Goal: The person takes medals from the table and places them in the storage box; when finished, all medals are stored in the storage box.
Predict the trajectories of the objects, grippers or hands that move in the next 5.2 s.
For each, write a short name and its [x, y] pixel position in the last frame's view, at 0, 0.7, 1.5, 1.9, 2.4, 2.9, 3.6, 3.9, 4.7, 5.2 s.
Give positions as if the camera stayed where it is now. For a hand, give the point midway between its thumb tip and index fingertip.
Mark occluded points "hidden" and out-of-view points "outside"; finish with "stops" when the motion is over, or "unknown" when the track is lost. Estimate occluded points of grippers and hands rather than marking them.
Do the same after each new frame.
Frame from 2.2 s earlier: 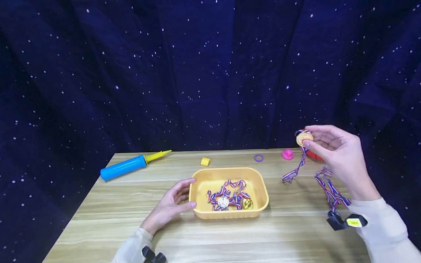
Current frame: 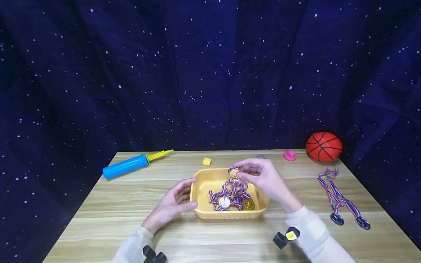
bronze medal with striped ribbon: [235, 174] [233, 194] stops
right hand: [231, 170] [230, 187] [235, 174] [259, 155] [309, 161] [329, 185] [332, 202] [329, 208] [326, 216] [321, 210]

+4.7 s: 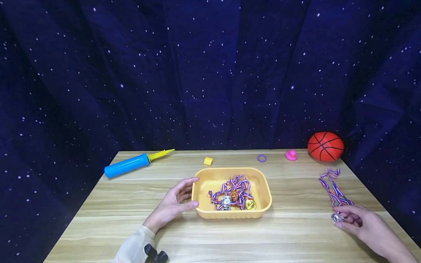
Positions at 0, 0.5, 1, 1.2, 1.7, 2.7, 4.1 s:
silver medal with striped ribbon: [338, 218] [333, 213] [327, 211] [325, 211] [316, 201] [298, 162] [228, 159]
right hand: [328, 216] [323, 210] [318, 207] [315, 206] [310, 197] [292, 162] [222, 157]

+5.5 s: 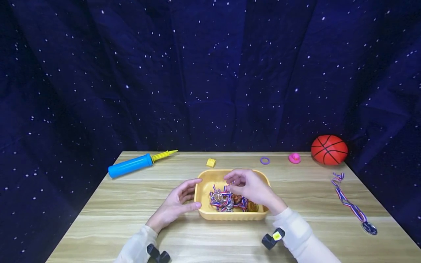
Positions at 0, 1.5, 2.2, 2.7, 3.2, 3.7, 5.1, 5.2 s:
silver medal with striped ribbon: [370, 228] [370, 228] [370, 228] [370, 228] [367, 226] [357, 222] [328, 201] [326, 197]
right hand: [222, 183] [325, 165] [354, 193] [352, 204] [353, 219] [348, 218] [319, 201] [318, 197]

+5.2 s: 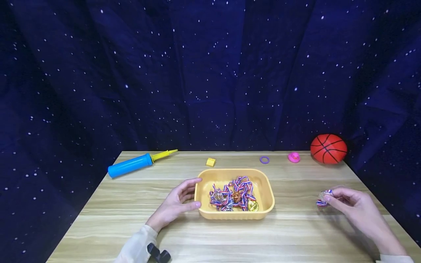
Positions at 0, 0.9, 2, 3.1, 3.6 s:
silver medal with striped ribbon: [326, 196] [308, 159] [242, 141] [213, 181] [210, 195]
right hand: [317, 196] [301, 160] [239, 139] [209, 176] [206, 192]

